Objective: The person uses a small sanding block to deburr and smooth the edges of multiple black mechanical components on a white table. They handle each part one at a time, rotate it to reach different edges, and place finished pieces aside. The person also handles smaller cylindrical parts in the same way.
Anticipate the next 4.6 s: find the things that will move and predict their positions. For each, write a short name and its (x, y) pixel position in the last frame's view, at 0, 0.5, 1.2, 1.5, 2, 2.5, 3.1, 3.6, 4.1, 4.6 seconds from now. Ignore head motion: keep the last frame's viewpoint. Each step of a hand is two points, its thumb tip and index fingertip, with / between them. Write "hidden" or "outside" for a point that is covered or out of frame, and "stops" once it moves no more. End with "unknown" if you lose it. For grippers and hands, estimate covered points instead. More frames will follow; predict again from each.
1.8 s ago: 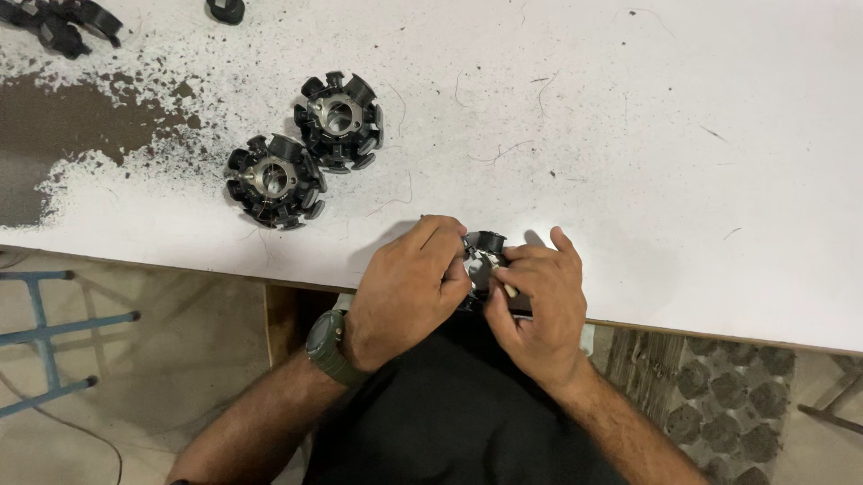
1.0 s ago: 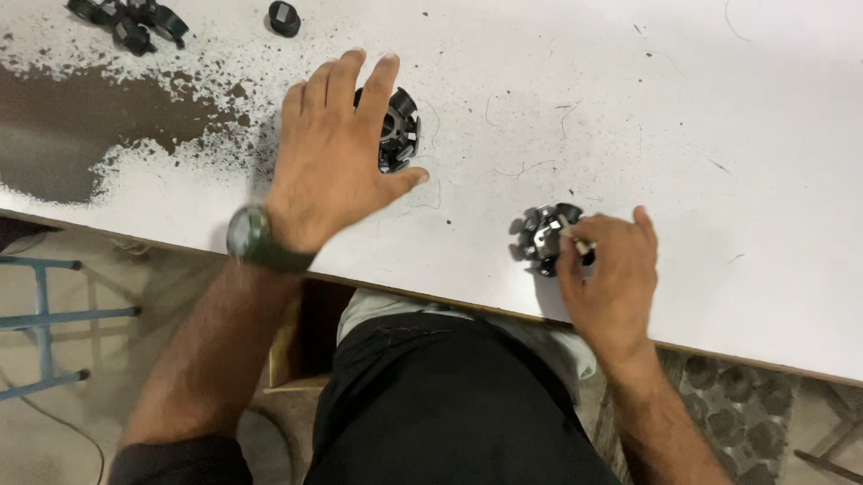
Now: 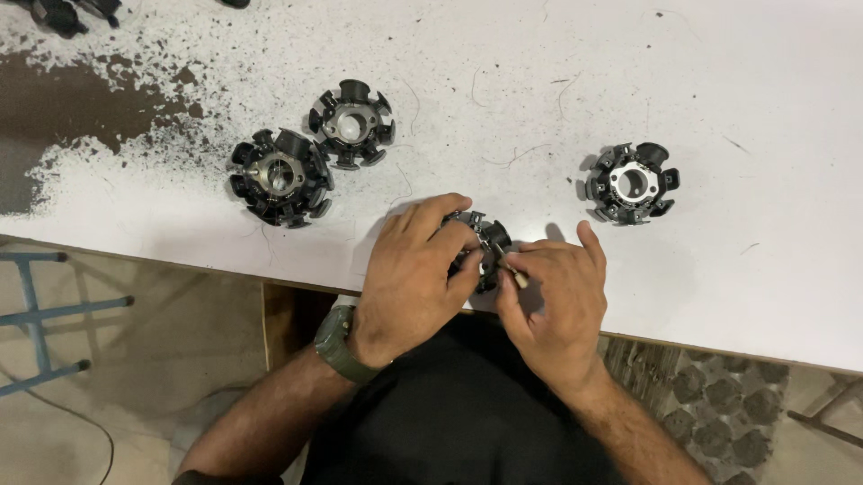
left hand: (474, 258)/(467, 243) (476, 258)/(472, 245) (470, 248)/(465, 239) (467, 248)/(459, 216) (446, 240)/(446, 210) (433, 248)/(428, 228) (428, 249)/(425, 237) (455, 239)/(457, 225) (456, 240)/(464, 224) (446, 250)/(446, 239)
right hand: (505, 272)/(513, 260) (498, 271)/(502, 251) (497, 263)/(499, 250) (508, 265)/(517, 254) (501, 260)/(511, 249) (499, 256)/(511, 247) (500, 256)/(511, 244) (500, 257)/(510, 243) (492, 274)/(500, 259) (491, 272)/(497, 256)

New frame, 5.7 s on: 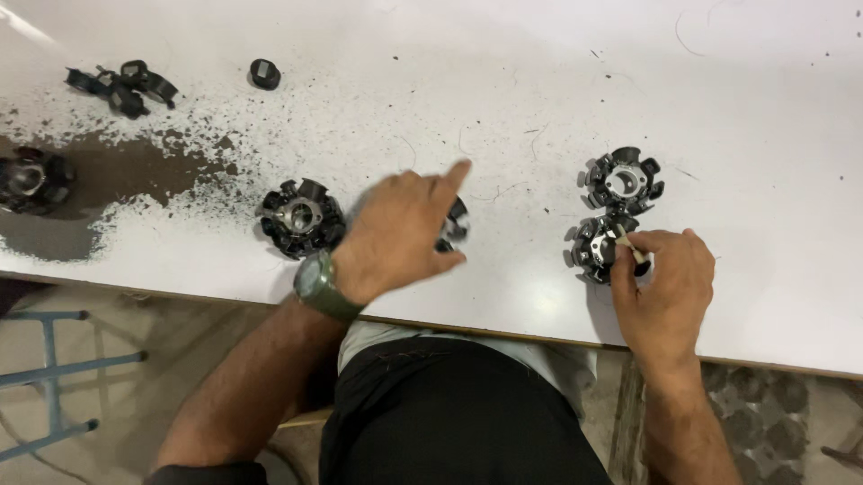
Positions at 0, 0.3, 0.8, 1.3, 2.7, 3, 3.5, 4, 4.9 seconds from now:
small beige-handled deburring tool: (630, 247) (604, 270) (497, 286) (496, 286) (500, 283) (502, 276) (499, 281) (494, 287) (577, 232)
black stator core with metal hub: (431, 224) (462, 273) (463, 273) (461, 273) (461, 275) (461, 275) (465, 278) (471, 279) (541, 233)
left hand: (457, 265)/(457, 170) (483, 310)/(483, 247) (463, 276)/(456, 267) (459, 278)/(459, 268) (461, 272)/(447, 255) (452, 266)/(446, 249) (458, 264)/(459, 251) (448, 277)/(444, 271) (364, 233)/(288, 156)
right hand: (621, 245)/(634, 242) (595, 267)/(613, 259) (490, 289)/(495, 273) (484, 289)/(488, 270) (491, 283)/(496, 269) (490, 280)/(497, 266) (489, 286)/(493, 268) (484, 290)/(487, 272) (563, 234)/(572, 225)

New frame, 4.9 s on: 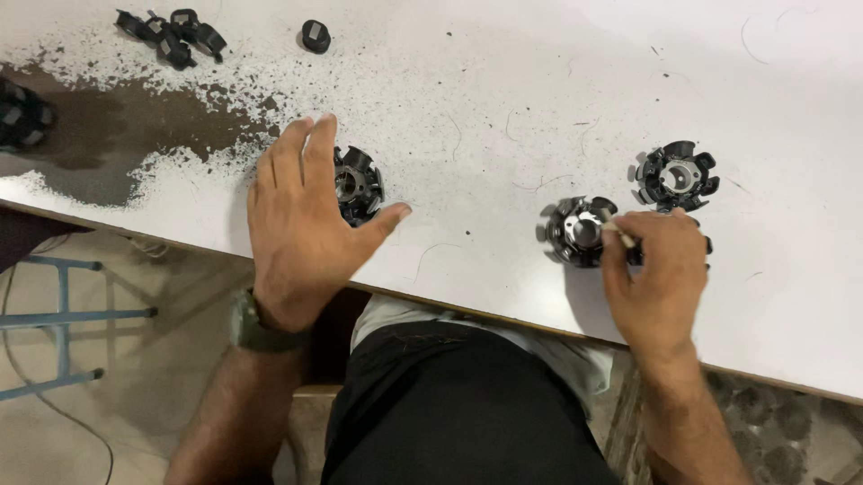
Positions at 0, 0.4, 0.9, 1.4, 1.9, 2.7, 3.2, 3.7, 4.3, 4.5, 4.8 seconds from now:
small beige-handled deburring tool: (620, 233) (612, 254) (536, 285) (538, 290) (528, 294) (527, 289) (525, 286) (537, 274) (532, 276) (531, 275) (518, 288)
black stator core with metal hub: (584, 230) (604, 184) stops
black stator core with metal hub: (344, 186) (480, 268) (492, 274) (500, 278) (494, 273) (497, 271) (496, 271) (492, 269) (491, 277) stops
left hand: (403, 212)/(339, 124) (510, 309)/(509, 201) (492, 279)/(477, 275) (504, 285)/(508, 258) (493, 274)/(493, 261) (495, 272)/(488, 269) (490, 269)/(488, 262) (484, 265)/(478, 255) (472, 270)/(478, 259) (482, 266)/(486, 252) (481, 261)/(485, 248)
right hand: (604, 234)/(617, 226) (598, 257)/(611, 244) (525, 286)/(535, 273) (526, 290)/(537, 275) (517, 293)/(526, 276) (517, 291)/(527, 276) (517, 288)/(520, 272) (521, 275)/(530, 263) (516, 278)/(525, 265) (515, 277)/(522, 263) (505, 289)/(512, 274)

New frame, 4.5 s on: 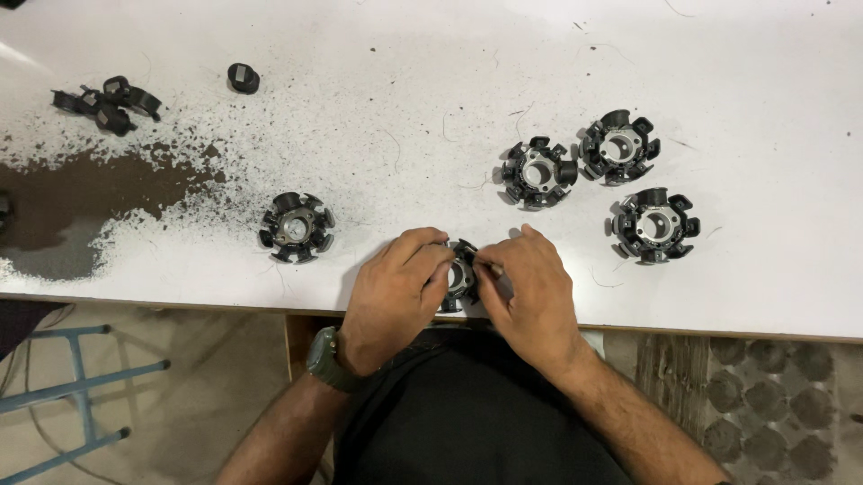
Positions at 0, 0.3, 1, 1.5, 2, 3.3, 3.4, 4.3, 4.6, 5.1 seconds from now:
small beige-handled deburring tool: (492, 268) (483, 283) (483, 288) (570, 240) (603, 209) (472, 278) (473, 277) (474, 279) (485, 271) (476, 272)
black stator core with metal hub: (452, 276) (455, 278) (458, 279) (547, 244) (581, 208) stops
black stator core with metal hub: (297, 226) (297, 226) (297, 226) (294, 222) (433, 272) (434, 269) (435, 269) (440, 269) (437, 271) (432, 272)
left hand: (443, 268)/(445, 253) (441, 263)/(444, 250) (435, 271)/(432, 267) (346, 220)/(269, 179) (456, 303)/(448, 247) (441, 276)/(436, 265) (445, 273)/(439, 263) (441, 268)/(437, 262) (433, 266)/(427, 237) (423, 251)/(422, 239)
right hand: (479, 272)/(480, 258) (472, 285)/(473, 270) (469, 280)/(467, 268) (553, 233)/(564, 226) (592, 218)/(608, 213) (459, 281)/(459, 264) (461, 281)/(461, 263) (465, 280)/(462, 267) (474, 269)/(478, 258) (465, 271)/(466, 259)

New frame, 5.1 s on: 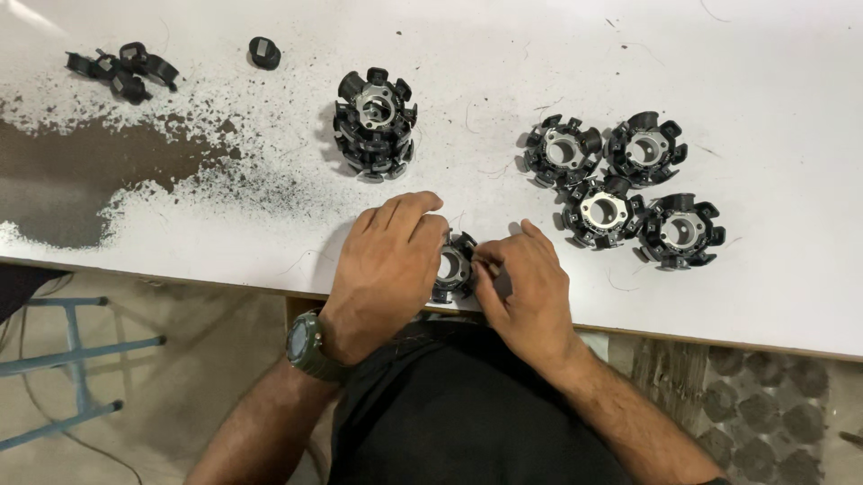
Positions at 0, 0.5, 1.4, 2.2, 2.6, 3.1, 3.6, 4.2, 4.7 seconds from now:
small beige-handled deburring tool: (489, 268) (490, 268) (484, 279) (483, 278) (491, 275) (578, 279) stops
black stator core with metal hub: (680, 230) (680, 230) (680, 230) (680, 230) (680, 230) (680, 230) (752, 187) (702, 184) outside
black stator core with metal hub: (446, 265) (445, 268) (454, 270) (463, 272) (466, 268) (481, 254) (551, 137) (608, 217) (797, 140)
left hand: (439, 244)/(438, 231) (434, 256)/(431, 245) (439, 260)/(439, 250) (440, 273)/(436, 257) (412, 260)/(406, 253) (518, 295)/(503, 217) (578, 183)/(578, 109) (607, 267)/(654, 190) (731, 184)/(766, 70)
right hand: (478, 267)/(481, 255) (476, 269)/(480, 253) (472, 282)/(473, 265) (473, 275)/(472, 261) (482, 277)/(486, 264) (616, 274)/(642, 259) (695, 208)/(742, 197) (668, 214)/(702, 190) outside

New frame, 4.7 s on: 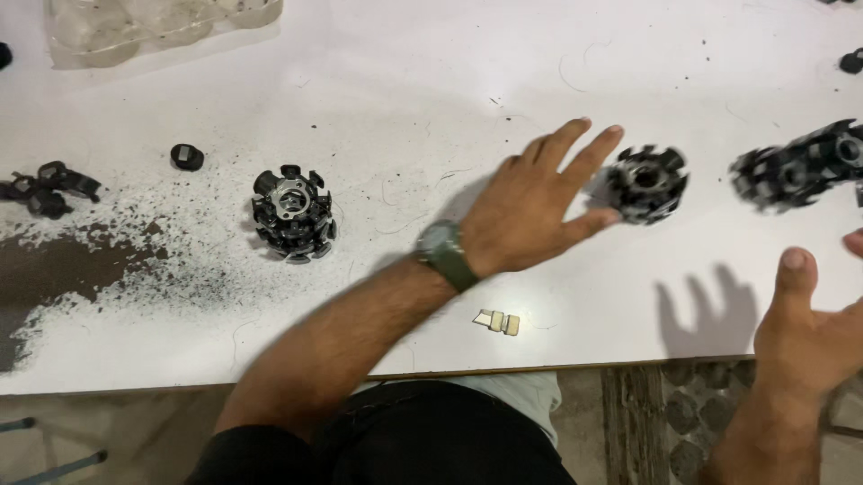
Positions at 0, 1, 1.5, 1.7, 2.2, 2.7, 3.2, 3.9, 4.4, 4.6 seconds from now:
small beige-handled deburring tool: (498, 322) (501, 216) (414, 359) (507, 292) (476, 308) (484, 296) (444, 351) (437, 353) (432, 349) (429, 352)
black stator core with metal hub: (291, 199) (291, 199) (298, 214) (264, 249) (400, 336) (406, 327) (412, 340) stops
black stator core with metal hub: (294, 230) (294, 230) (303, 238) (240, 267) stops
left hand: (609, 222)/(610, 131) (217, 367)/(190, 315) (336, 245)/(303, 174) (318, 284)/(262, 185) (432, 355)/(401, 260) (419, 341)/(414, 318) (411, 346)/(406, 328) (417, 350)/(412, 339) (417, 341)/(410, 339) (419, 339)/(410, 337)
right hand: (770, 248)/(819, 239) (498, 217)/(500, 181) (412, 365)/(409, 351) (507, 301)/(519, 279) (480, 317)/(491, 292) (497, 302)/(499, 287) (449, 362)/(452, 344) (439, 354)/(438, 338) stops

